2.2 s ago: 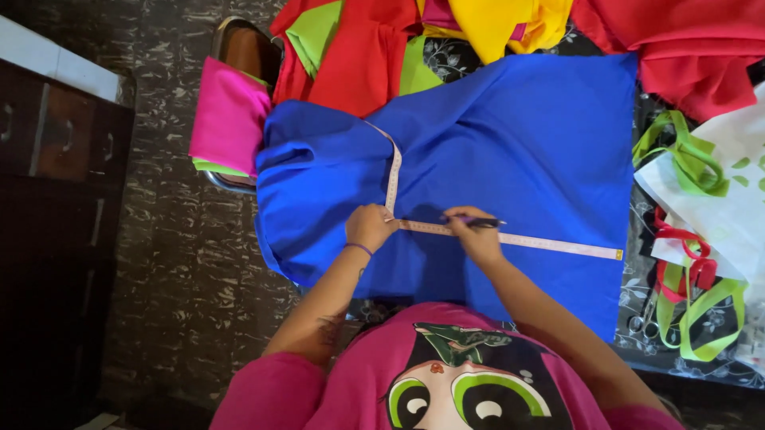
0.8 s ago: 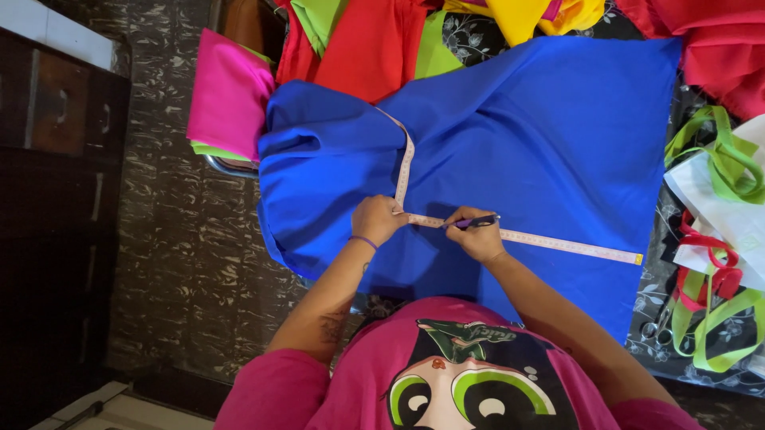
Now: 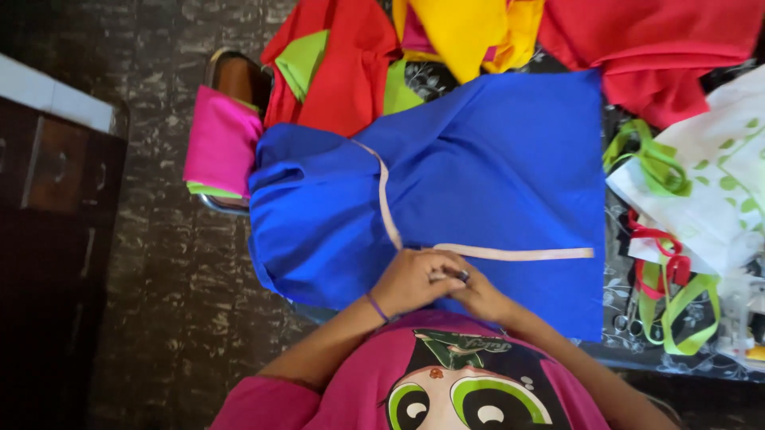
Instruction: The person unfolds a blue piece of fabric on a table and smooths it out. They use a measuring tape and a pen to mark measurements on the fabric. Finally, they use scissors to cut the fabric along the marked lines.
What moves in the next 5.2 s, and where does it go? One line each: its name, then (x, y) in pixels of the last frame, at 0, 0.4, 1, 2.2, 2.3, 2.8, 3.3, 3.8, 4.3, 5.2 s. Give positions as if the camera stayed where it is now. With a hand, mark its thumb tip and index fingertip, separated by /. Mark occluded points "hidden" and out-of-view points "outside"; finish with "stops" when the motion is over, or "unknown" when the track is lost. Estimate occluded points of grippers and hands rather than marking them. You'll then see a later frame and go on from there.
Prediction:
blue fabric: (448, 197) (448, 197) (448, 197) (423, 220) (422, 216) (439, 184) (440, 182) (422, 194) (425, 217) (425, 217)
pale pink measuring tape: (440, 248) (472, 295) (538, 255) (688, 164) stops
purple pen: (458, 274) (608, 359) (606, 301) (541, 98) (548, 103) (617, 85) (602, 114) (554, 276) (574, 281) (610, 292)
left hand: (463, 281)/(459, 267) (473, 331)/(484, 267) (514, 282)/(521, 267) (346, 193)/(342, 186) (337, 180)/(332, 175) (337, 65)/(332, 66) (346, 79)/(337, 56) (435, 282)/(422, 233) (429, 309)/(414, 260) (405, 360)/(399, 323)
right hand: (443, 285)/(431, 252) (558, 382)/(543, 367) (580, 321)/(586, 270) (533, 114)/(552, 107) (542, 115)/(552, 115) (597, 98)/(607, 101) (587, 127)/(607, 115) (554, 283)/(575, 261) (597, 295)/(610, 284) (629, 339)/(647, 328)

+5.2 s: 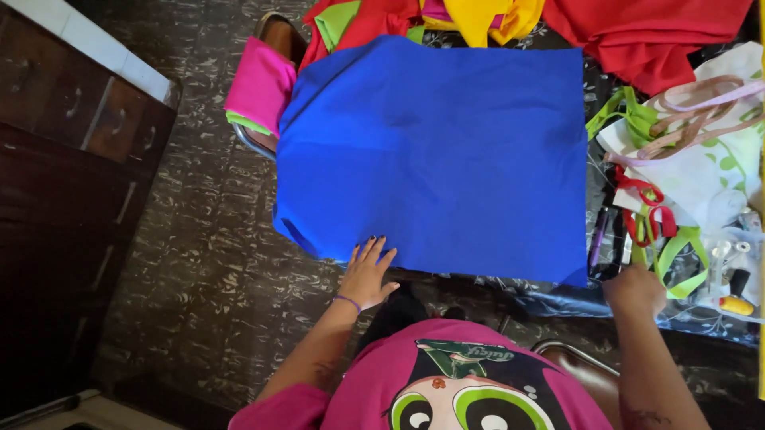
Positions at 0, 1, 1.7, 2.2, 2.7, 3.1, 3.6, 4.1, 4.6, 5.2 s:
metal scissors: (626, 253) (461, 318) (406, 307) (406, 282) (404, 280) (405, 280) (404, 281) (403, 282) (406, 272) (409, 263)
left hand: (396, 285)/(395, 250) (360, 288)/(390, 266) (363, 282)/(386, 261) stops
right hand: (612, 286)/(631, 279) (454, 341)/(454, 326) (393, 331)/(395, 320) (392, 305)/(393, 302) (388, 299)/(390, 302) (391, 297)/(393, 301) (389, 297)/(391, 305) (387, 298)/(391, 305) (393, 289)/(396, 294) (395, 277)/(396, 283)

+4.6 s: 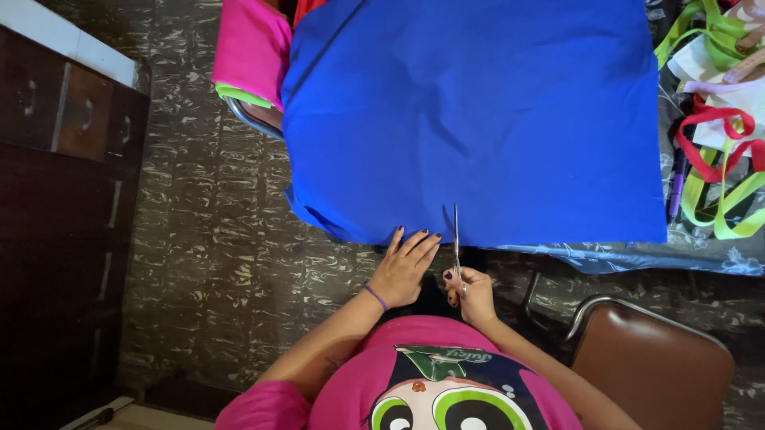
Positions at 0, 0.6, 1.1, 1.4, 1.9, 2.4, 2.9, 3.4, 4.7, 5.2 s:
metal scissors: (457, 251) (457, 240) (456, 240) (455, 242) (460, 226) (458, 217) (458, 218) (457, 200) (456, 177) (456, 174)
left hand: (414, 279)/(438, 244) (417, 274)/(439, 244) (418, 274)/(439, 242) (418, 273)/(439, 242) (420, 273)/(438, 244) (421, 270)/(437, 242) (422, 272)/(437, 242) (420, 270)/(437, 243) stops
right hand: (445, 272)/(447, 276) (445, 258)/(446, 265) (442, 259)/(445, 265) (442, 260)/(446, 266) (451, 241)/(452, 252) (446, 231)/(450, 245) (444, 236)/(451, 246) (445, 213)/(454, 232) (438, 188)/(442, 202) (440, 187)/(448, 203)

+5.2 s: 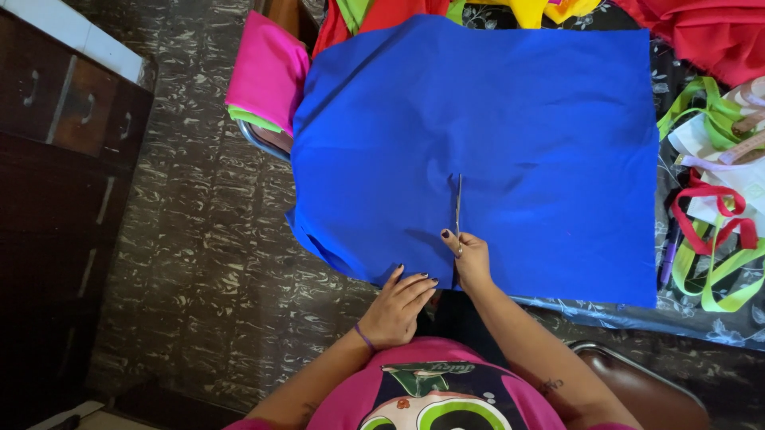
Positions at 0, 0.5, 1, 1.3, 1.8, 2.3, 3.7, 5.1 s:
metal scissors: (459, 219) (459, 212) (459, 197) (459, 199) (461, 193) (461, 175) (463, 158) (464, 139)
left hand: (416, 310)/(436, 288) (413, 310)/(434, 291) (413, 307)/(434, 290) (411, 308)/(435, 290) (412, 307)/(435, 292) (411, 306)/(435, 291) (415, 304)/(436, 293) (438, 293)/(471, 280)
right hand: (441, 230)/(448, 246) (446, 223)/(464, 244) (444, 208)/(468, 230) (443, 210)/(458, 230) (448, 203)/(466, 226) (448, 184)/(463, 206) (453, 166)/(461, 187) (455, 147)/(458, 169)

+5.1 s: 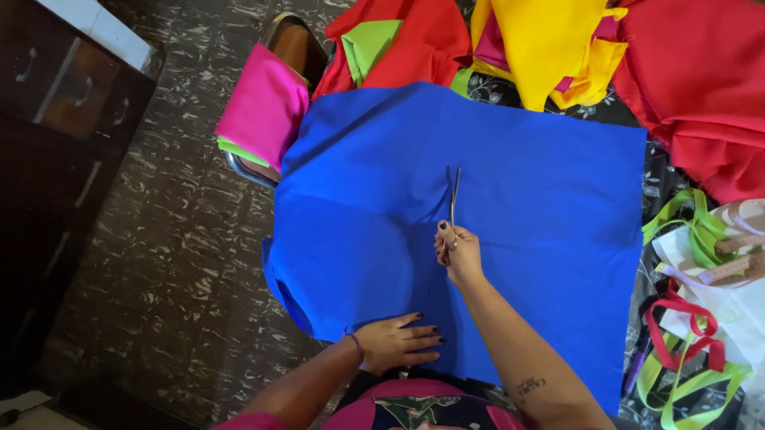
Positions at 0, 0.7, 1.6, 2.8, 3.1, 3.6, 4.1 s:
metal scissors: (452, 213) (452, 214) (457, 190) (459, 170) (458, 172) (459, 158) (460, 155)
left hand: (402, 363)/(438, 356) (412, 366)/(439, 355) (403, 362)/(440, 350) (417, 361)/(439, 349) stops
right hand: (441, 220)/(442, 241) (435, 224)/(442, 240) (444, 199)/(446, 221) (446, 180)/(455, 203) (443, 184)/(452, 202) (446, 168)/(450, 188) (443, 166)/(453, 182)

